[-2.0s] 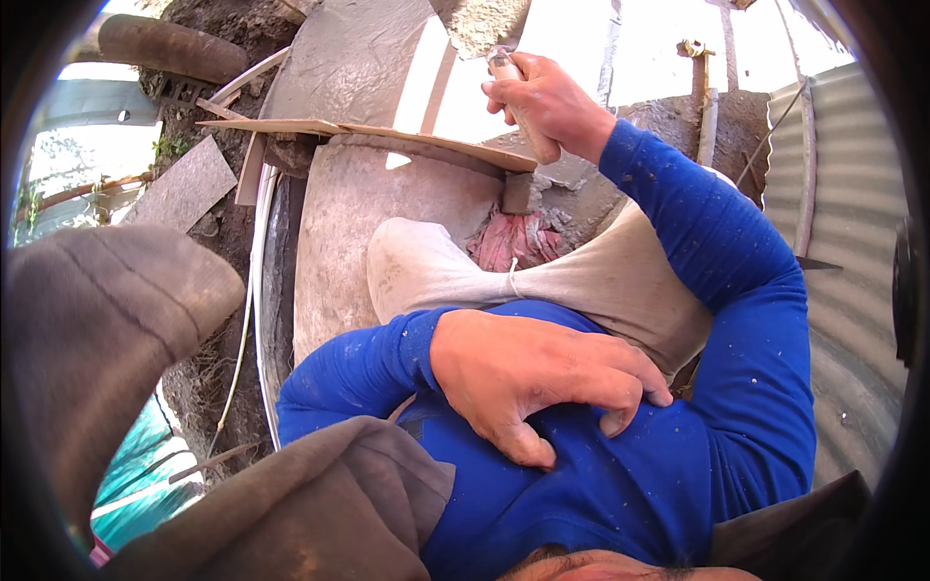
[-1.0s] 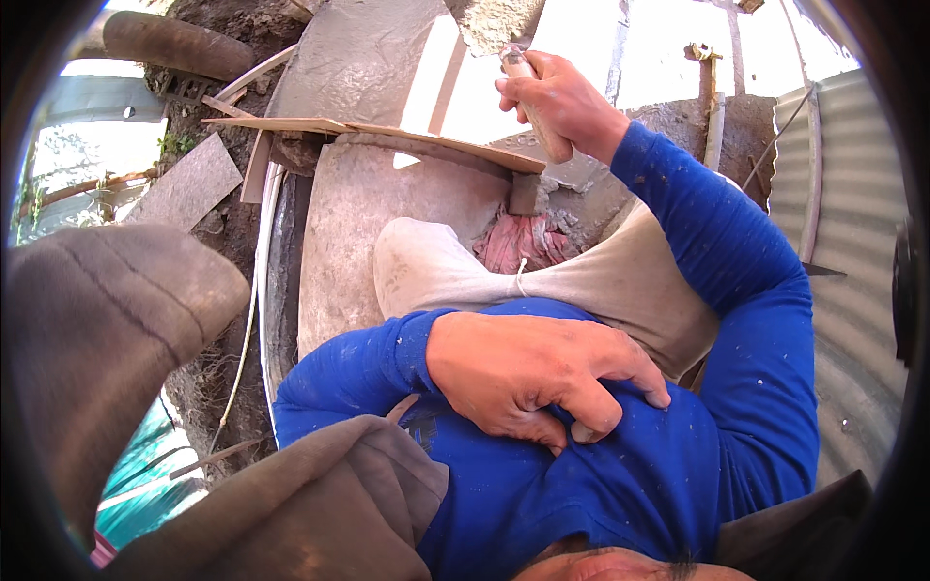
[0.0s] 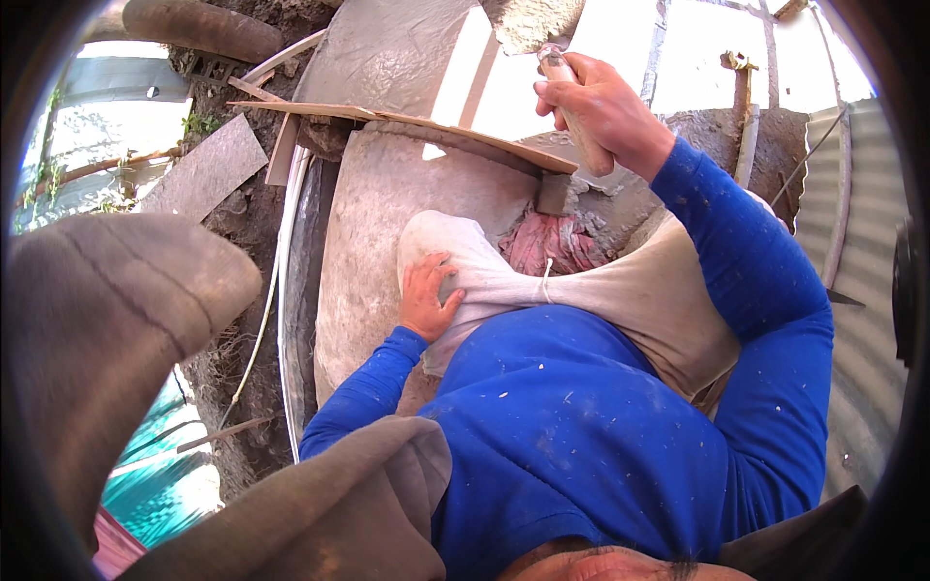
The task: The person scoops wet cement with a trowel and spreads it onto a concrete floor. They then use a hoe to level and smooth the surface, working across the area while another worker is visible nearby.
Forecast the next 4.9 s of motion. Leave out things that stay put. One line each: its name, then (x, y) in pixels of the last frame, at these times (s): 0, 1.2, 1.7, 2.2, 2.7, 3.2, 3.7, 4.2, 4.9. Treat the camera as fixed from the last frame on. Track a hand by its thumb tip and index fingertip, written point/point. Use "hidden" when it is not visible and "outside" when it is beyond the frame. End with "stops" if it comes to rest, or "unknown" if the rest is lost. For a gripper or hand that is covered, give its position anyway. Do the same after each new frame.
pointed trowel with wooden handle: (538, 29) (528, 33) (525, 34) (523, 36) (520, 38) (519, 39) (520, 41) (511, 37) (501, 44)
right hand: (536, 86)/(543, 90) (533, 94)/(538, 97) (529, 97)/(536, 98) (528, 99)/(535, 101) (526, 102)/(535, 102) (526, 103)/(535, 104) (526, 104)/(535, 106) (536, 100)/(541, 103) (539, 100)/(540, 101)

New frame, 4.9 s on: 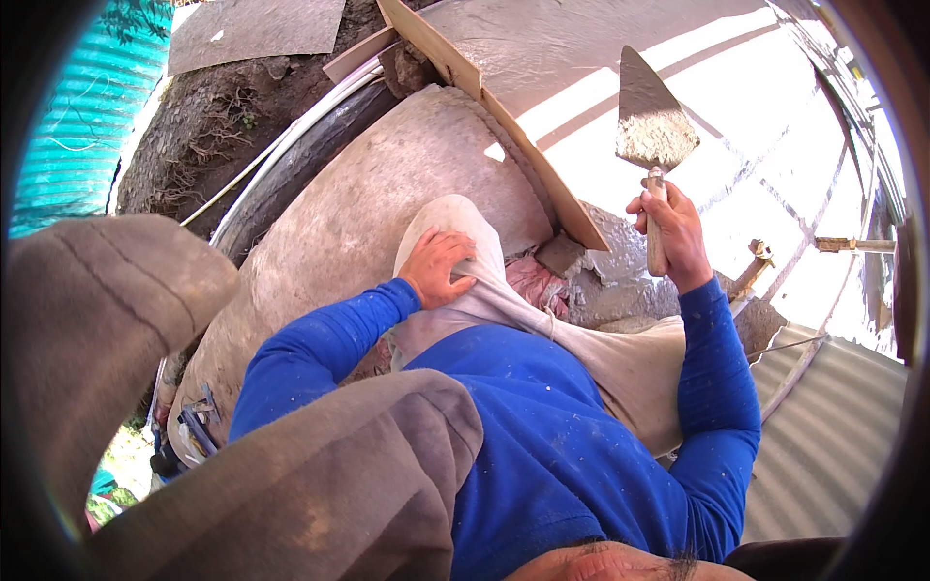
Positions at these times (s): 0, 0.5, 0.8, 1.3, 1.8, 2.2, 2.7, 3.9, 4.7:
pointed trowel with wooden handle: (652, 137) (653, 138) (653, 137) (650, 138) (646, 139) (645, 139) (641, 139) (635, 141) (633, 139)
right hand: (646, 194)/(641, 194) (644, 197)/(640, 197) (642, 197)/(639, 199) (639, 196)/(636, 201) (636, 198)/(634, 201) (631, 201)/(630, 200) (621, 199)/(621, 201) (611, 198)/(612, 196) (610, 196)/(610, 195)

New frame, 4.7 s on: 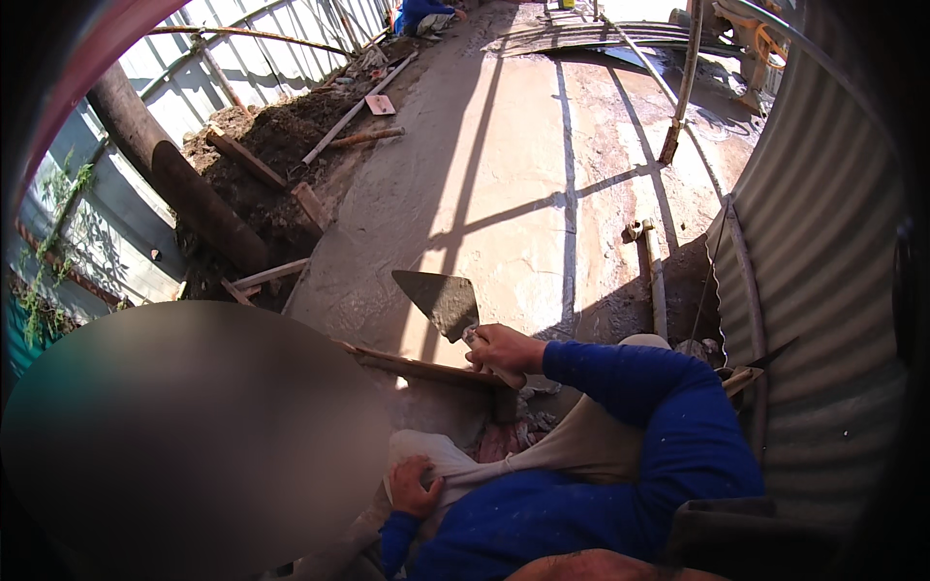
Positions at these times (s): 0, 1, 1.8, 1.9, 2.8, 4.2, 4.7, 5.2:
pointed trowel with wooden handle: (449, 308) (449, 306) (477, 282) (484, 276) (678, 279) (709, 309) (734, 257) (761, 288)
left hand: (443, 482)/(430, 467) (442, 481)/(430, 466) (459, 472)/(448, 457) (467, 475)/(456, 460) (477, 413)/(474, 414) (341, 473)/(344, 472) (394, 324)/(393, 326) (441, 287)/(436, 293)
right hand: (468, 357)/(472, 353) (466, 357)/(469, 351) (492, 332)/(493, 331) (503, 325)/(503, 325) (691, 323)/(690, 326) (727, 370)/(730, 372) (753, 305)/(751, 308) (767, 325)/(764, 330)

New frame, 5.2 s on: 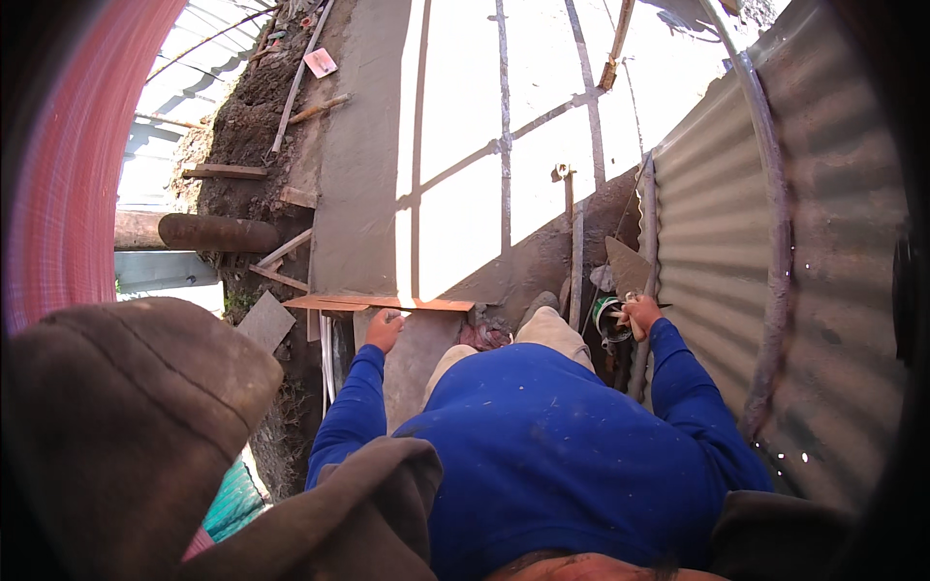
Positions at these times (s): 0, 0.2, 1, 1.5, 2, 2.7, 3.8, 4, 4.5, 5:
pointed trowel with wooden handle: (628, 275) (628, 279) (654, 306) (639, 229) (623, 94) (606, 33) outside outside outside outside
left hand: (400, 317)/(399, 314) (407, 301)/(407, 296) (456, 257)/(444, 257) (458, 215)/(459, 217) (452, 134)/(451, 138) (437, 117)/(436, 121) (481, 10)/(480, 16) outside outside outside
right hand: (621, 306)/(622, 306) (625, 311)/(626, 313) (645, 338)/(646, 337) (632, 269)/(633, 267) (633, 133)/(632, 135) (603, 51)/(601, 55) outside outside outside outside

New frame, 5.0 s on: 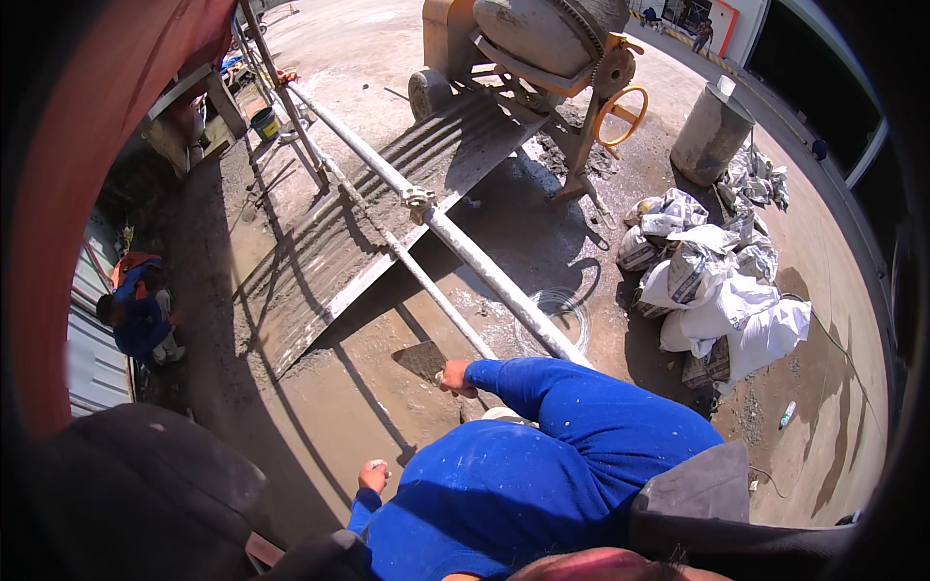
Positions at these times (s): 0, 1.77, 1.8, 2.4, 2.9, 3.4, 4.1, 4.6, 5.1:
pointed trowel with wooden handle: (424, 362) (342, 346) (342, 342) (333, 356) (328, 367) (321, 362) (321, 356) (332, 357) (324, 368)
left hand: (383, 462)/(383, 461) (360, 383)/(361, 385) (359, 379)/(360, 382) (363, 357)/(363, 355) (362, 368)/(361, 371) (360, 369)/(359, 371) (359, 370)/(356, 370) (350, 372)/(349, 372) (353, 376)/(354, 380)
right hand: (444, 389)/(446, 395) (368, 361)/(364, 354) (367, 360)/(364, 353) (356, 360)/(359, 356) (342, 367)/(350, 368) (335, 359)/(341, 358) (329, 349)/(337, 345) (341, 352)/(350, 354) (337, 373)/(341, 373)

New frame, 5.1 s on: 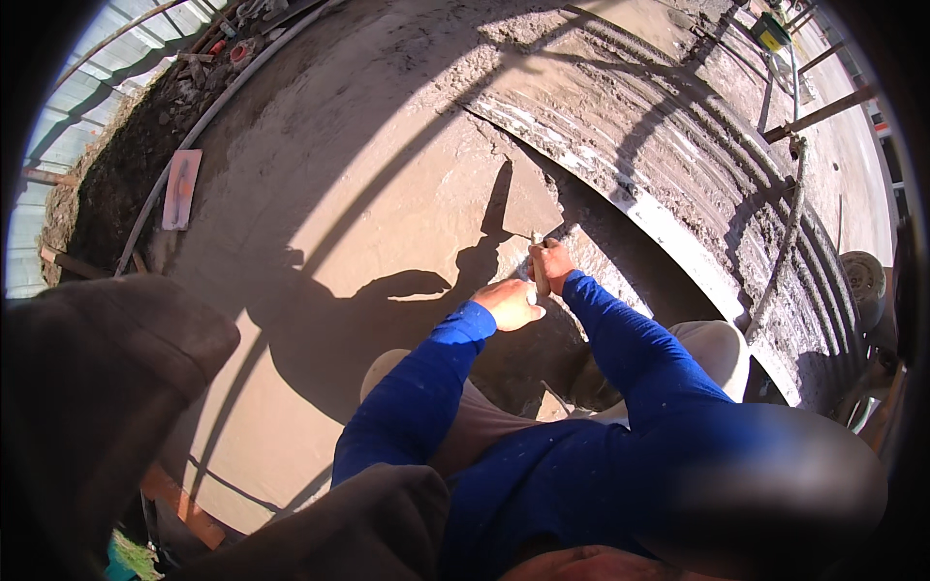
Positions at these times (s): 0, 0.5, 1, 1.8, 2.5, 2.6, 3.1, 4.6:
pointed trowel with wooden handle: (532, 212) (475, 171) (502, 172) (538, 190) (552, 225) (552, 237) (585, 271) (589, 251)
left hand: (540, 313)/(528, 306) (537, 333)/(517, 320) (543, 335)/(528, 324) (549, 335)/(536, 324) (558, 326)/(548, 316) (557, 326)/(548, 317) (572, 327)/(564, 316) (522, 280)/(514, 275)
right hand: (530, 247)/(530, 249) (484, 203)/(485, 206) (511, 200)/(509, 206) (547, 219)/(546, 228) (572, 257)/(574, 267) (571, 274)/(573, 283) (580, 327)/(597, 297) (582, 284)/(584, 293)

